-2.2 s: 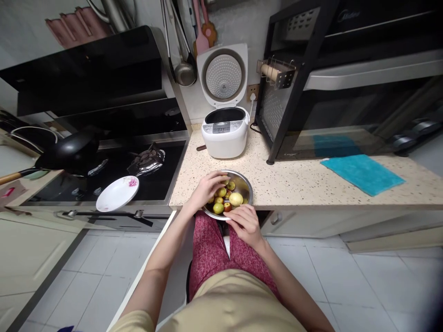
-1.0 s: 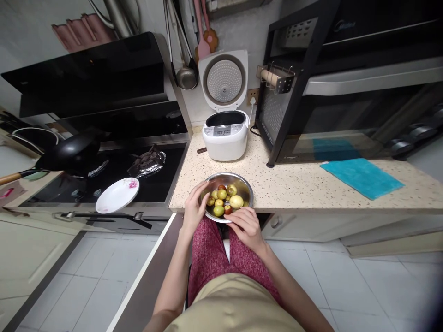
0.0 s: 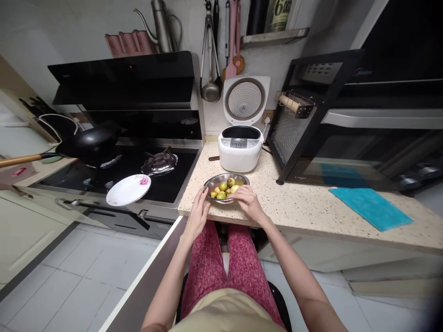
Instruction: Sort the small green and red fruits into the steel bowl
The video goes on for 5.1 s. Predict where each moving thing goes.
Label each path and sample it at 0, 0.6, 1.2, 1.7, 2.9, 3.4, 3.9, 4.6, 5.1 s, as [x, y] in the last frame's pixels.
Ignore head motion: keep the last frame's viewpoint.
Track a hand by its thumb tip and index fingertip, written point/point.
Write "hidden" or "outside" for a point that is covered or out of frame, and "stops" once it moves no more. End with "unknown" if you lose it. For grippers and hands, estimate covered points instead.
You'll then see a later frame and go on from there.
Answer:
steel bowl: [226, 188] [218, 179] [224, 182] [233, 194] [241, 197] stops
large pale yellow fruit: [235, 189] hidden hidden [226, 173] [226, 173] [226, 173] [226, 173] [223, 170] [226, 169]
left hand: [209, 203]/[208, 188] [200, 172]/[202, 166] [206, 171]/[206, 167] [206, 173]/[205, 167] [209, 176]/[209, 171] [215, 185]/[217, 178] [211, 183]/[213, 175] stops
right hand: [235, 196]/[226, 198] [221, 170]/[218, 172] [226, 171]/[224, 174] [245, 190]/[238, 195] [251, 195]/[239, 198] [249, 220]/[237, 214] [234, 174]/[227, 172] [224, 175]/[221, 176] [232, 175]/[223, 170]

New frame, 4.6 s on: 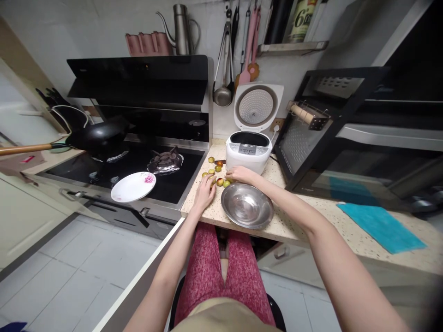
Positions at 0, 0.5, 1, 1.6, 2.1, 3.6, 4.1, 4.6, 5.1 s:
large pale yellow fruit: [229, 175] [234, 174] [244, 196] [246, 202] [255, 202] stops
small red and yellow fruit: hidden hidden hidden hidden hidden [243, 210] [267, 209] stops
left hand: [214, 185]/[218, 177] [214, 185]/[218, 178] [216, 187]/[220, 183] [218, 190]/[221, 188] [215, 189]/[218, 186] [236, 210]/[242, 212] [221, 188]/[225, 182] [225, 192]/[231, 182] [219, 188]/[225, 181]
right hand: [229, 180]/[226, 181] [239, 180]/[230, 175] [249, 201]/[238, 199] [250, 202]/[238, 200] [252, 223]/[245, 212] [257, 233]/[247, 220] stops

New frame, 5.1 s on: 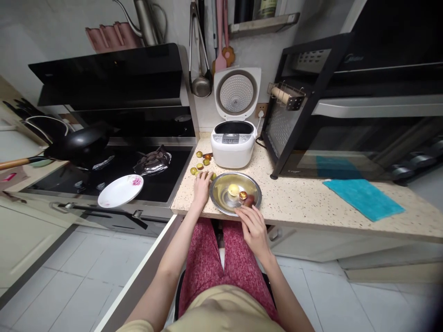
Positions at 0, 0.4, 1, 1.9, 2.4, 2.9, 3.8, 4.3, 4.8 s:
small red and yellow fruit: hidden hidden [215, 186] [229, 194] stops
small dark red fruit: hidden hidden hidden hidden hidden [215, 173] [225, 199] [227, 202] [240, 207]
left hand: [208, 181]/[214, 173] [204, 182]/[210, 174] [216, 190]/[220, 182] [209, 187]/[214, 178] [221, 181]/[224, 170] [216, 181]/[223, 177] [229, 202]/[231, 195] [226, 206]/[231, 203] [221, 190]/[224, 185]
right hand: [245, 219]/[234, 209] [247, 219]/[237, 211] [247, 219]/[237, 211] [261, 219]/[247, 213] [261, 220]/[249, 216] [257, 220]/[246, 215] [243, 221]/[230, 215] stops

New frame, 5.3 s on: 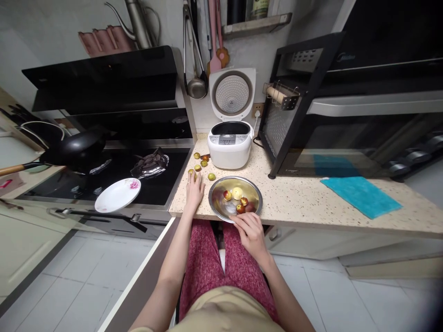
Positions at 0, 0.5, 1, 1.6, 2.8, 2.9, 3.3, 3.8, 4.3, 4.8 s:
steel bowl: [235, 199] [236, 199] [236, 199] [233, 197] [230, 196] [230, 197] [213, 198] [203, 195] stops
small green fruit: [212, 176] [212, 176] [211, 177] [226, 193] [207, 206] stops
small yellow-green fruit: [194, 176] [197, 176] hidden hidden [197, 202] stops
small yellow-green fruit: [197, 167] [197, 167] [197, 167] [197, 167] [197, 167] [197, 167] [197, 167] [198, 166] [211, 167] [212, 195]
left hand: [204, 183]/[202, 172] [213, 181]/[214, 171] [209, 180]/[214, 173] [222, 195]/[231, 188] [226, 220]/[231, 214] [224, 220]/[229, 214] [208, 220]/[213, 215] [201, 221]/[205, 211] [203, 221]/[204, 210] [204, 219]/[206, 214]
right hand: [237, 222]/[228, 218] [236, 222]/[229, 218] [235, 221]/[228, 218] [242, 212]/[236, 206] [234, 194]/[226, 188] [230, 191]/[221, 185] [209, 169]/[199, 167] [200, 170]/[194, 170] [205, 166]/[201, 163] [210, 198]/[202, 196]

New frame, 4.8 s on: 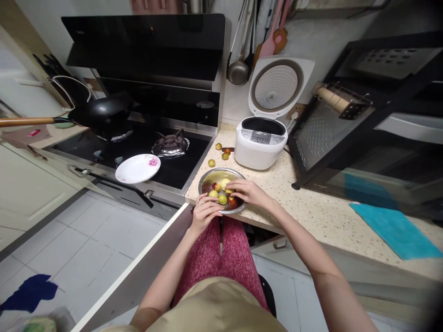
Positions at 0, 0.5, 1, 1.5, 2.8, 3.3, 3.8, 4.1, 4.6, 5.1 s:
steel bowl: [223, 190] [223, 191] [225, 190] [224, 191] [231, 192] [246, 195] [252, 195] stops
small green-brown fruit: [225, 156] [225, 156] [225, 156] [225, 156] [237, 198] [261, 203] stops
small yellow-green fruit: [211, 163] [211, 163] [211, 163] [211, 163] [211, 163] [211, 163] [212, 161] [213, 163] [233, 185] [232, 188]
left hand: [222, 214]/[224, 210] [222, 214]/[225, 208] [225, 213]/[227, 208] [220, 213]/[222, 208] [227, 213]/[229, 211] [241, 217]/[244, 216] [218, 168]/[218, 158] [214, 166]/[218, 163] [232, 188]/[240, 182] [232, 193]/[240, 185]
right hand: [230, 194]/[223, 190] [230, 193]/[220, 190] [233, 157]/[223, 155] [225, 160]/[219, 157] [247, 201]/[235, 194] [248, 218]/[242, 208] [252, 220]/[250, 212] stops

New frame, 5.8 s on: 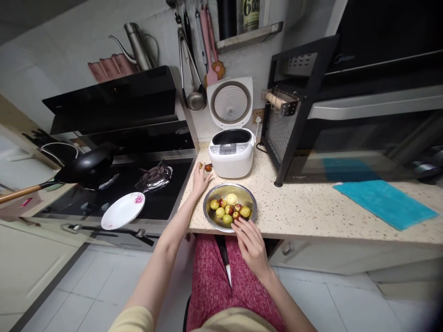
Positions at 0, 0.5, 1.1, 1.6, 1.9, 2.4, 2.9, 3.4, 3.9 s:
small yellow-green fruit: [200, 166] [202, 164] [200, 168] [197, 178] hidden hidden hidden hidden hidden
small red-brown fruit: [208, 167] [207, 166] [205, 170] [202, 179] [210, 191] [222, 215] [220, 221] stops
left hand: [211, 173]/[206, 162] [213, 168]/[210, 165] [210, 172]/[207, 169] [206, 180]/[204, 178] [218, 194]/[215, 187] [230, 217]/[227, 208] [225, 220]/[225, 207] [219, 230]/[219, 215] [221, 231]/[223, 213]

